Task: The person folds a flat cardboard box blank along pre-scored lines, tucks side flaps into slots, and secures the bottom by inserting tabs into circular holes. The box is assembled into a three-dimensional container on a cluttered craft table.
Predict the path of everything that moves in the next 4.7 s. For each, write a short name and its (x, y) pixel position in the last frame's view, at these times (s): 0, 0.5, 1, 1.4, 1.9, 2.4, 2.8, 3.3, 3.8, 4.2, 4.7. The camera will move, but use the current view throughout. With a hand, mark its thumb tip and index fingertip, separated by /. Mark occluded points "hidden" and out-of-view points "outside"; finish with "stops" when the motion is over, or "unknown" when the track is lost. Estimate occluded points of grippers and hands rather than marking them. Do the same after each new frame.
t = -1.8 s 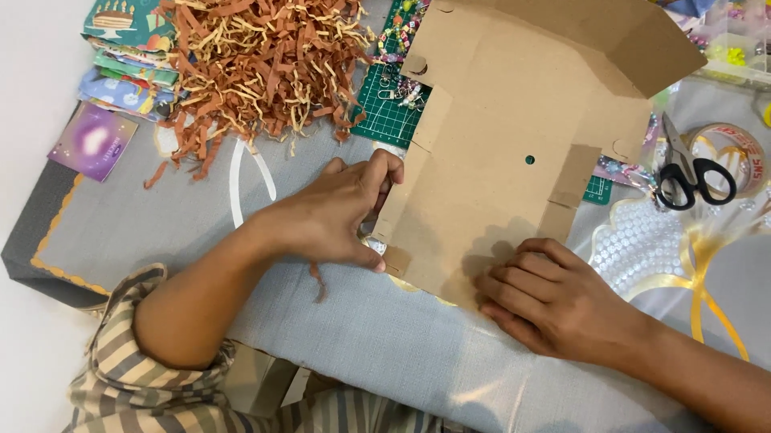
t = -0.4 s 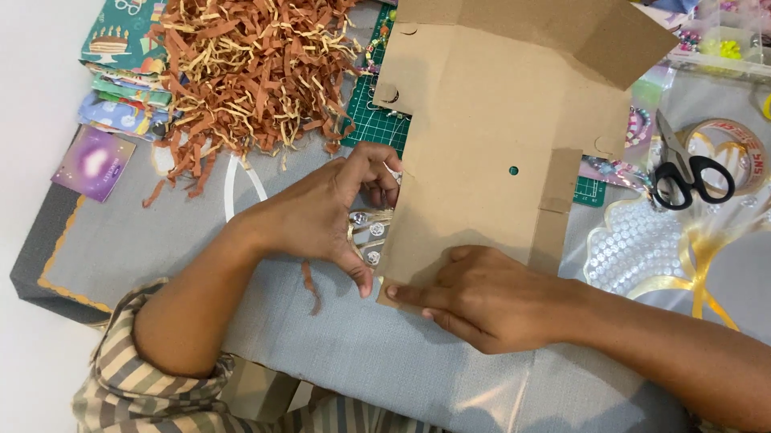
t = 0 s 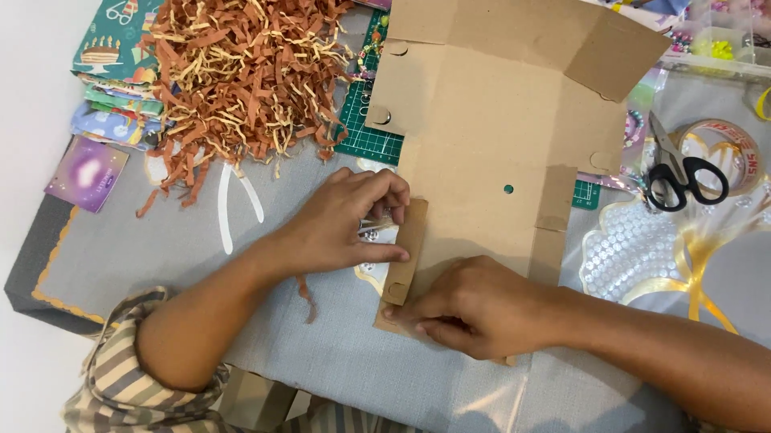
brown cardboard box blank: (482, 168) (481, 169) (482, 169) (483, 171) (481, 169) (484, 169) (479, 178) (475, 192) (477, 199) stops
left hand: (407, 261)/(400, 211) (406, 261)/(401, 220) (389, 286)/(402, 220) (392, 290)/(377, 231) (389, 296)/(383, 183) (388, 301)/(411, 179) (390, 327)/(420, 207) (418, 236)/(416, 225) (412, 240)/(413, 231) (412, 240)/(406, 235) (414, 242)/(425, 223)
right hand: (417, 331)/(385, 321) (426, 240)/(407, 206) (424, 229)/(407, 197) (413, 258)/(411, 231) (434, 240)/(418, 235) (441, 211)/(430, 176) (454, 199)/(442, 185) (460, 225)/(415, 195) (456, 223)/(415, 203) (460, 228)/(415, 208) (504, 225)/(463, 205)

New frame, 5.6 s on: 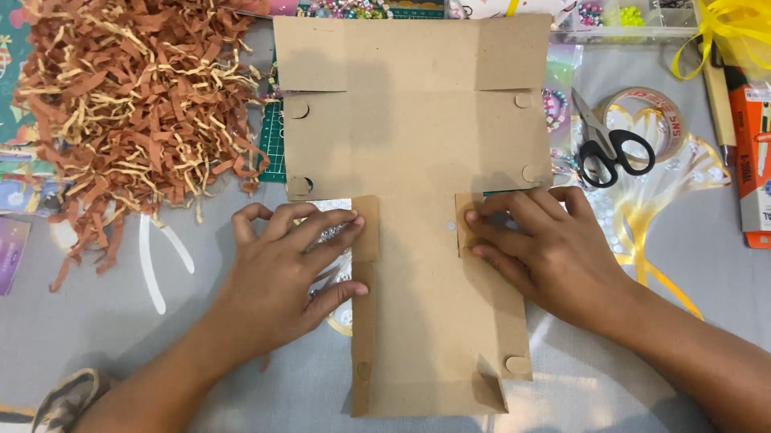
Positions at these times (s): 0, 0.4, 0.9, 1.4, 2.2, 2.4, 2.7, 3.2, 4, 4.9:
brown cardboard box blank: (416, 198) (407, 194) (405, 197) (400, 189) (396, 193) (392, 190) (393, 190) (381, 185) stops
left hand: (366, 286)/(360, 225) (367, 280)/(357, 211) (366, 277)/(360, 212) (368, 286)/(357, 217) (364, 286)/(345, 218) (363, 286)/(343, 218) (363, 286)/(342, 221) (360, 290)/(352, 248) (357, 292)/(346, 241) (393, 360)/(350, 228)
right hand: (481, 245)/(467, 222) (472, 227)/(463, 191) (473, 255)/(463, 228) (474, 235)/(461, 197) (495, 247)/(483, 222) (543, 256)/(534, 250) (492, 288)/(490, 273) (478, 287)/(468, 241) (471, 288)/(463, 219) (497, 325)/(466, 231)

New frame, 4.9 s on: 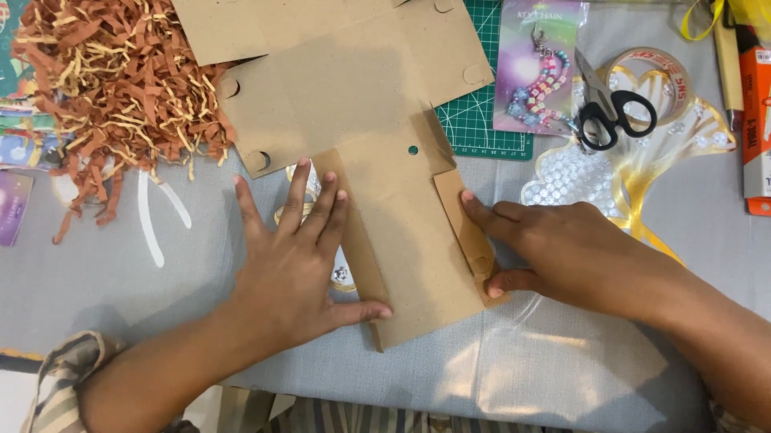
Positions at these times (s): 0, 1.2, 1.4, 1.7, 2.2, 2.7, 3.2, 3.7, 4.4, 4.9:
brown cardboard box blank: (373, 144) (378, 141) (382, 144) (402, 154) (459, 191) (468, 178) (498, 148) (415, 143) (421, 143) (429, 164)
left hand: (387, 317)/(347, 186) (247, 128)/(199, 104) (261, 137)/(197, 79) (250, 148)/(200, 87) (242, 158)/(268, 124) (248, 168)/(243, 112) (275, 197)/(288, 191) (272, 270)/(317, 232) (225, 198)/(252, 163) (361, 252)/(358, 214)
right hand: (491, 288)/(464, 196) (464, 239)/(502, 168) (501, 221)/(504, 172) (575, 191)/(549, 151) (481, 286)/(499, 236) (547, 240)/(519, 238) (616, 230)/(618, 230) (467, 236)/(453, 206) (444, 246)/(446, 224) (445, 225)/(460, 214)

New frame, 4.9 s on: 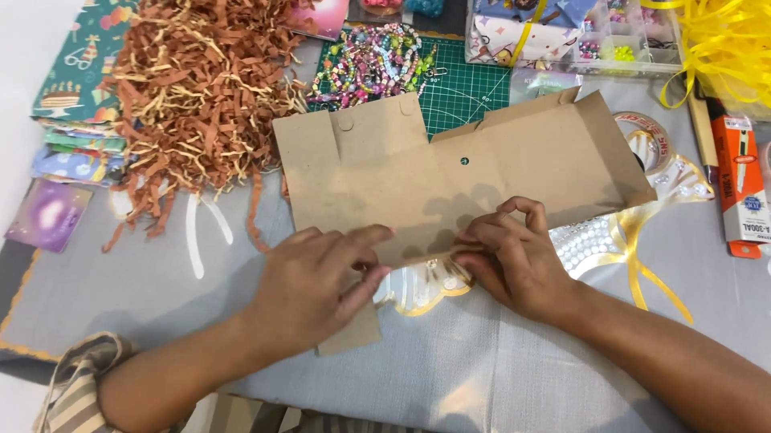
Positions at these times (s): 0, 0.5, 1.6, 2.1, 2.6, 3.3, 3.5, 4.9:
left hand: (385, 271)/(386, 236) (374, 240)/(368, 202) (383, 246)/(389, 226) (391, 274)/(390, 222) (384, 301)/(388, 232) (339, 265)/(356, 231) (348, 257)/(367, 235) (365, 263)/(368, 246)
right hand: (459, 252)/(473, 241) (457, 240)/(460, 211) (444, 259)/(426, 245) (421, 290)/(396, 260) (429, 285)/(412, 258) (426, 282)/(412, 257) (427, 284)/(410, 256) (510, 270)/(513, 268)

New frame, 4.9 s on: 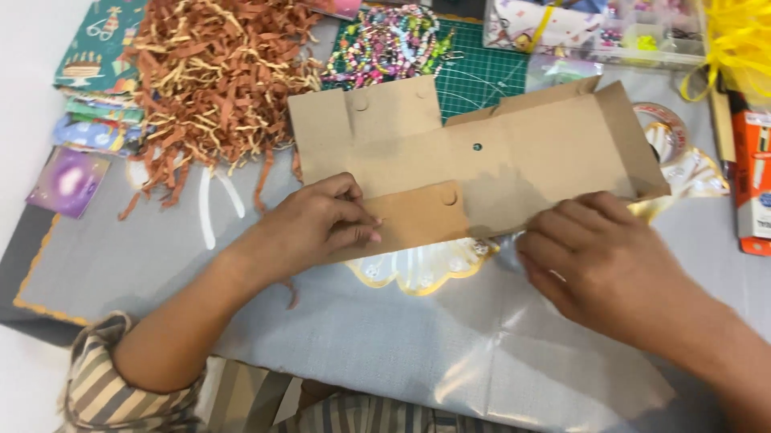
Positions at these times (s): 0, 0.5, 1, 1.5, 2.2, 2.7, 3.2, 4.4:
brown cardboard box blank: (464, 180) (465, 179) (464, 178) (461, 180) (459, 180) (457, 182) (459, 177) (444, 225)
left hand: (375, 245)/(379, 228) (431, 248)/(445, 240) (465, 271)/(479, 236) (458, 261)/(468, 236) (458, 267)/(469, 238) (422, 232)/(404, 222) (323, 125)/(315, 68) (383, 202)/(388, 163)
right hand: (519, 256)/(523, 255) (498, 257)/(488, 223) (497, 255)/(491, 226) (550, 236)/(552, 232) (546, 234)/(545, 221) (546, 237)/(547, 217) (526, 235)/(517, 193) (558, 212)/(528, 188)

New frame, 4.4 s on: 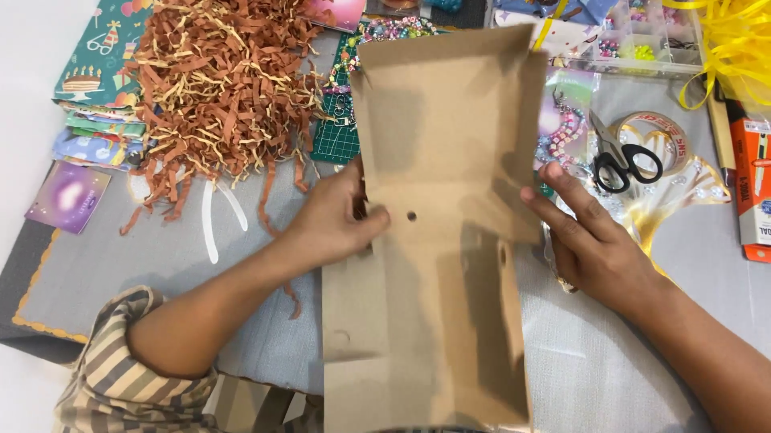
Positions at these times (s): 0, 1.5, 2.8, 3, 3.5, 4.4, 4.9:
brown cardboard box blank: (446, 235) (432, 178) (436, 169) (435, 169) (437, 170) stops
left hand: (385, 211)/(389, 173) (351, 273)/(378, 249) (417, 281)/(413, 230) (416, 281)/(413, 230) (396, 237)/(412, 234) (400, 217)/(374, 141) (402, 222)/(390, 163)
right hand: (559, 220)/(530, 196) (547, 236)/(538, 219) (442, 333)/(415, 290) (446, 345)/(414, 299) (446, 350)/(419, 337) (452, 359)/(418, 334) (442, 356)/(416, 333)

